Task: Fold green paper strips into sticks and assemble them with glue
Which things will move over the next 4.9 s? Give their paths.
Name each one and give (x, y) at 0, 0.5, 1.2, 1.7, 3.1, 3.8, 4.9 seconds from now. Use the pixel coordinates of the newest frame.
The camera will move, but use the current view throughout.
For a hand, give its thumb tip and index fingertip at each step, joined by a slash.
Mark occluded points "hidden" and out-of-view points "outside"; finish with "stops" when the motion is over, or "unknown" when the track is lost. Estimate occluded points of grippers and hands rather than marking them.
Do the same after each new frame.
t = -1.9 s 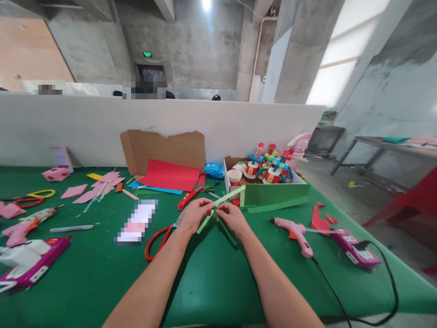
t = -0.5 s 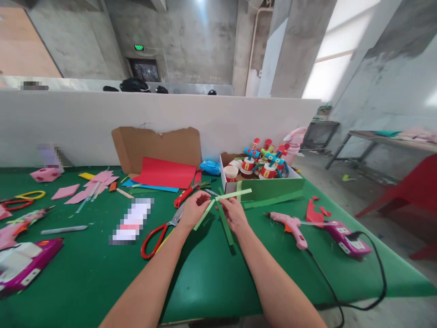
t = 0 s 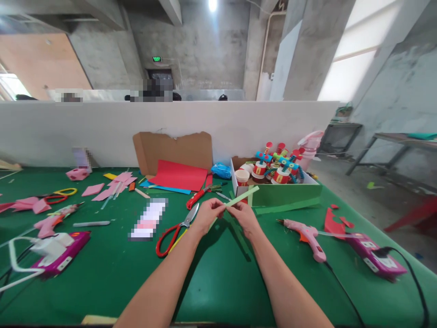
left hand: (229, 207)/(224, 209) (218, 196)/(214, 198) (224, 201)/(219, 203) (226, 202)/(220, 205) (228, 205)/(224, 204) (230, 206)/(228, 206) (227, 204)/(224, 208)

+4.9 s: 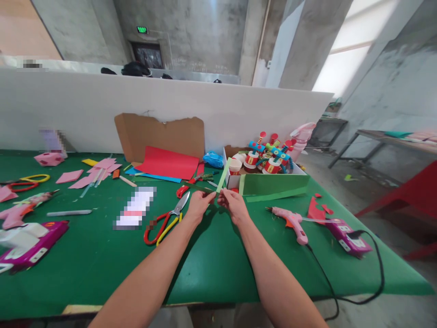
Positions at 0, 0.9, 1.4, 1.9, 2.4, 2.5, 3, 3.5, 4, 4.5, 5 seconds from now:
folded green paper strips: (218, 191) (218, 191) (217, 192) (215, 193) (217, 192) (217, 192) (215, 191) (214, 192) (222, 206) (220, 203) (215, 192)
left hand: (219, 192)/(216, 196) (212, 185)/(212, 193) (219, 191)/(215, 195) (218, 190)/(213, 194) (220, 192)/(214, 193) (219, 191)/(214, 193) (218, 189)/(210, 194) (216, 188)/(209, 193) (227, 206)/(219, 207) (221, 201)/(214, 203) (218, 190)/(213, 195)
right hand: (220, 188)/(219, 194) (217, 191)/(220, 194) (217, 192)/(217, 193) (214, 194)/(214, 196) (218, 190)/(218, 194) (218, 189)/(218, 193) (224, 187)/(223, 189) (243, 178)/(241, 182) (224, 190)/(228, 197) (248, 178)/(244, 179) (216, 191)/(217, 192)

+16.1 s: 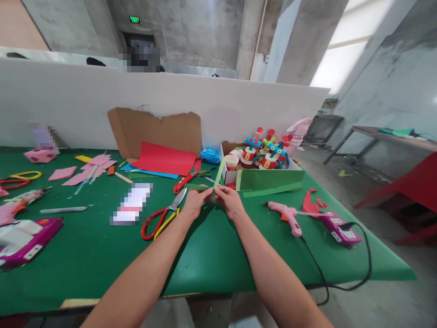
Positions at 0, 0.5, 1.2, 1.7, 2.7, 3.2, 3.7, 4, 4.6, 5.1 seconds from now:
right hand: (213, 189)/(216, 191) (213, 188)/(215, 191) (215, 185)/(217, 188) (213, 188)/(215, 190) (233, 176)/(232, 181) (219, 183)/(221, 187) (238, 174)/(234, 178) (215, 185)/(218, 190) (247, 173)/(244, 173) (213, 186)/(215, 187)

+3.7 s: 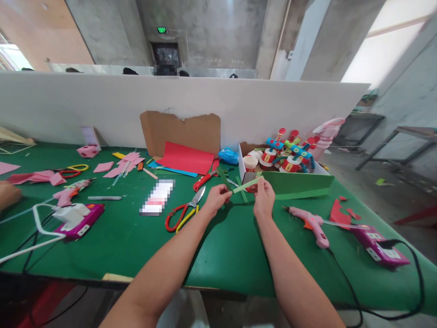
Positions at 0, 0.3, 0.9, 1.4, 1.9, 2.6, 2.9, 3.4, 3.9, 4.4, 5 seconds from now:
right hand: (258, 177)/(254, 180) (234, 186)/(237, 191) (269, 176)/(264, 175) (232, 187)/(234, 188) (235, 188)/(236, 188) (253, 180)/(252, 186) (262, 178)/(261, 182) (234, 189)/(235, 192) (233, 189)/(234, 190) (239, 186)/(237, 186) (231, 190)/(232, 190)

